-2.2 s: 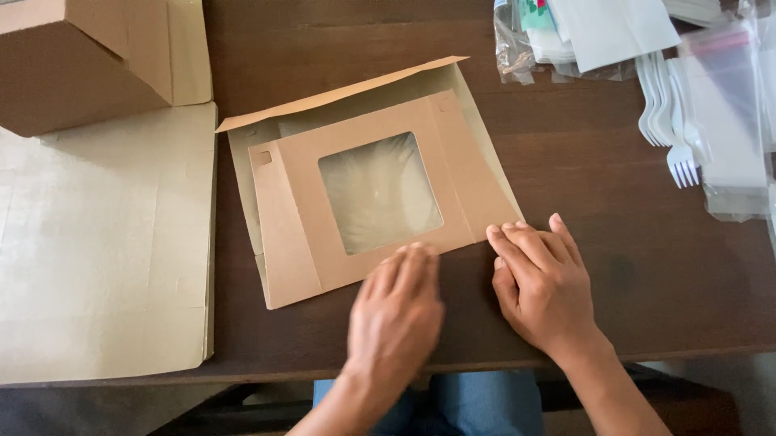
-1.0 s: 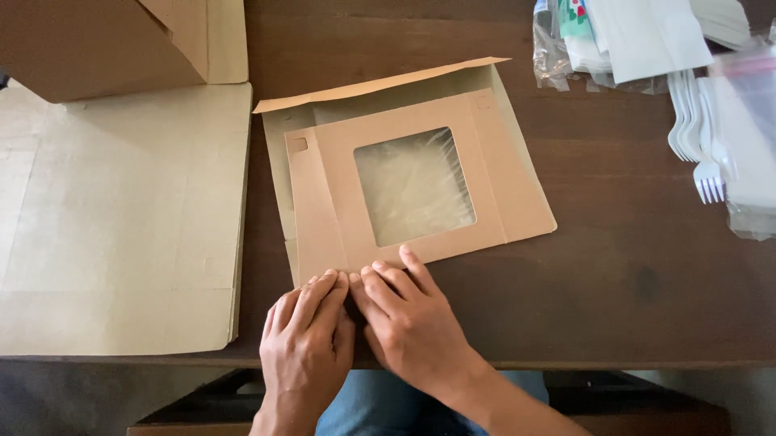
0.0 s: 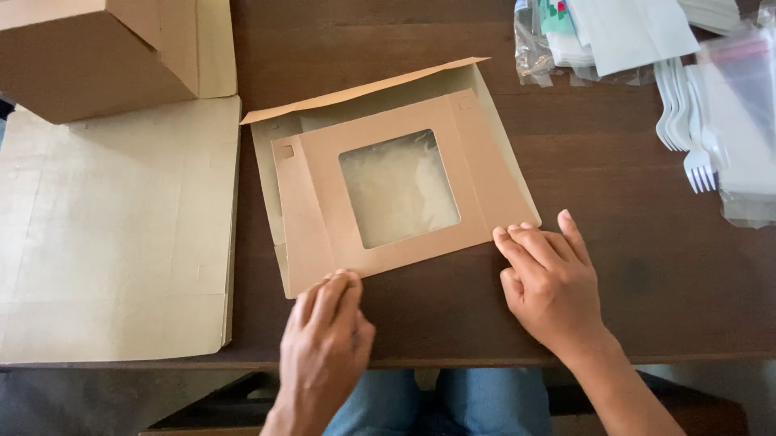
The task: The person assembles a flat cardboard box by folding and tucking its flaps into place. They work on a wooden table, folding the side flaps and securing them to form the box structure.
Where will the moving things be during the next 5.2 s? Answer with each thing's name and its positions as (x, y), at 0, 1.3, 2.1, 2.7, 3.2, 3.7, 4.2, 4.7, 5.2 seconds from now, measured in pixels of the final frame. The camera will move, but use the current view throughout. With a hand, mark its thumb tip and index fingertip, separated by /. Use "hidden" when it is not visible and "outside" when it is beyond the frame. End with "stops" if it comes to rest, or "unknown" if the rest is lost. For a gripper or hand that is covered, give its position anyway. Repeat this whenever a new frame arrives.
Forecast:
flat brown cardboard box with window: (390, 184) (391, 184) (383, 187) (386, 185) (391, 185) (393, 184) (393, 183) (395, 187) (465, 218)
left hand: (353, 311)/(358, 276) (361, 299)/(363, 267) (317, 311)/(323, 280) (321, 310)/(323, 280) (340, 307)/(332, 278) (469, 278)/(465, 242) (392, 278)/(386, 251) (304, 241)/(262, 199) (479, 392)/(507, 351)
right hand: (524, 256)/(499, 234) (527, 258)/(500, 232) (354, 305)/(340, 280) (433, 286)/(408, 260) (526, 260)/(501, 234) (524, 262)/(503, 236) (522, 261)/(503, 235) (515, 253)/(531, 208) (558, 293)/(542, 277)

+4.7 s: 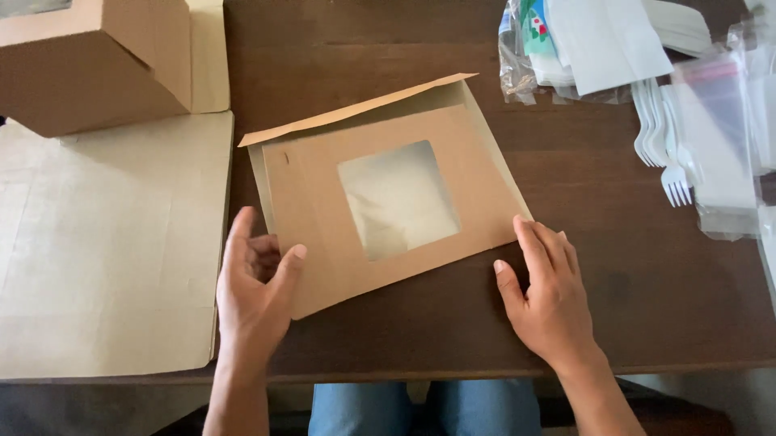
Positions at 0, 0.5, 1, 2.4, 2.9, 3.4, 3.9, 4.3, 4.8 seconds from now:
flat brown cardboard box with window: (388, 200) (456, 230) (524, 247) (468, 155) (449, 147) (449, 145) (454, 145) (450, 144) (447, 145)
left hand: (298, 253)/(256, 211) (470, 402)/(496, 361) (489, 395)/(525, 355) (349, 314)/(326, 265) (340, 289)/(328, 267) (341, 293)/(332, 257) (319, 241)/(306, 248) (317, 239)/(300, 219) (303, 241)/(315, 231)
right hand: (505, 264)/(519, 221) (547, 304)/(531, 288) (587, 374)/(592, 362) (614, 173)/(623, 156) (616, 191)/(654, 167) (362, 253)/(355, 248) (346, 238)/(362, 239) (344, 238)/(359, 225) (353, 261)/(349, 257)

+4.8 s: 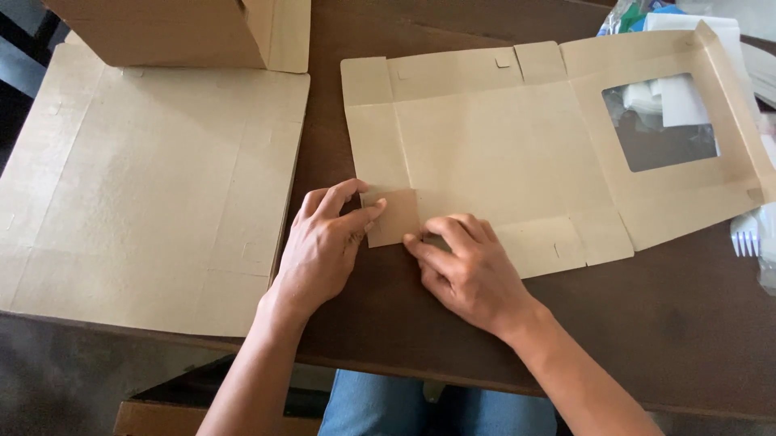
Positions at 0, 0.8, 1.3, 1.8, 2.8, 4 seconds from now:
left hand: (369, 225)/(380, 217) (364, 224)/(375, 213) (363, 223)/(375, 212) (345, 224)/(375, 210) (345, 221)/(375, 208) (390, 240)/(389, 226)
right hand: (420, 255)/(414, 250) (394, 267)/(385, 253) (427, 259)/(423, 250) (383, 269)/(371, 252) (416, 268)/(407, 246) (473, 296)/(473, 249)

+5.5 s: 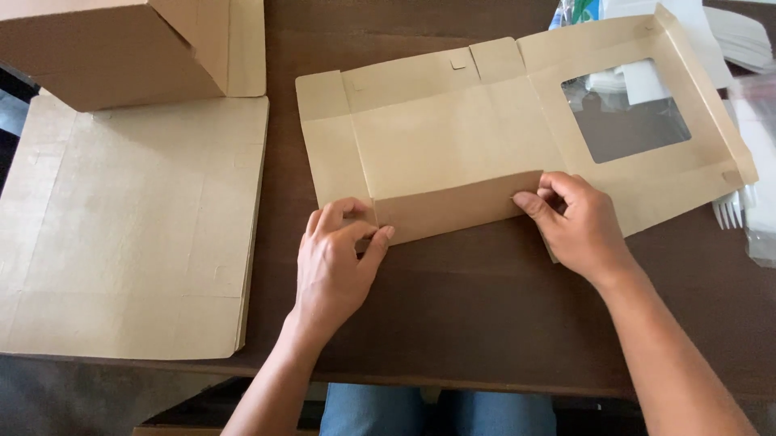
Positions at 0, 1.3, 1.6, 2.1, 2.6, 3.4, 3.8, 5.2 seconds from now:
left hand: (389, 232)/(378, 239) (383, 222)/(396, 218) stops
right hand: (518, 192)/(537, 195) (426, 254)/(416, 245) (384, 268)/(382, 267) (440, 262)/(425, 238) (521, 238)/(505, 217) (392, 277)/(388, 259) (414, 272)/(397, 250) (394, 278)/(386, 252)

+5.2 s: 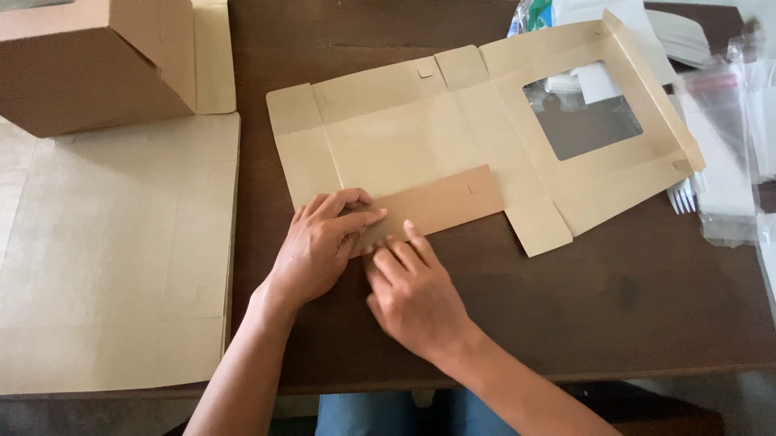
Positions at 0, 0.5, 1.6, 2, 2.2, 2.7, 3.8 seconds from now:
flat brown cardboard box with window: (475, 144) (478, 145) (405, 166) (391, 172) (387, 171) stops
left hand: (364, 231)/(379, 227) (363, 231)/(377, 222) (234, 254)/(185, 201) (377, 280)/(400, 233) (428, 299)/(411, 229) (450, 301)/(409, 242) (413, 230)/(412, 206)
right hand: (378, 284)/(367, 258) (451, 258)/(433, 233) (412, 294)/(397, 260) (411, 297)/(390, 258) (451, 273)/(427, 240) (525, 250)/(502, 222) (452, 225)/(464, 197)

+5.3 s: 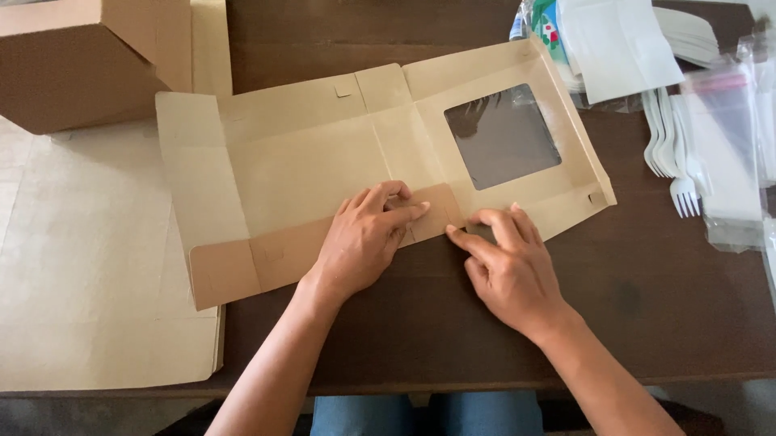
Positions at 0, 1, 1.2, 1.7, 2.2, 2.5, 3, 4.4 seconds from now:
left hand: (403, 225)/(419, 218) (403, 225)/(418, 219) (403, 225)/(419, 218) (402, 225)/(420, 218) (404, 224)/(421, 217) (403, 225)/(420, 218) (404, 225)/(419, 218) (430, 248)/(423, 212)
right hand: (478, 250)/(455, 234) (437, 266)/(419, 248) (457, 261)/(434, 240) (484, 255)/(465, 231) (431, 271)/(418, 248) (451, 259)/(435, 241) (468, 253)/(460, 233) (498, 240)/(489, 215)

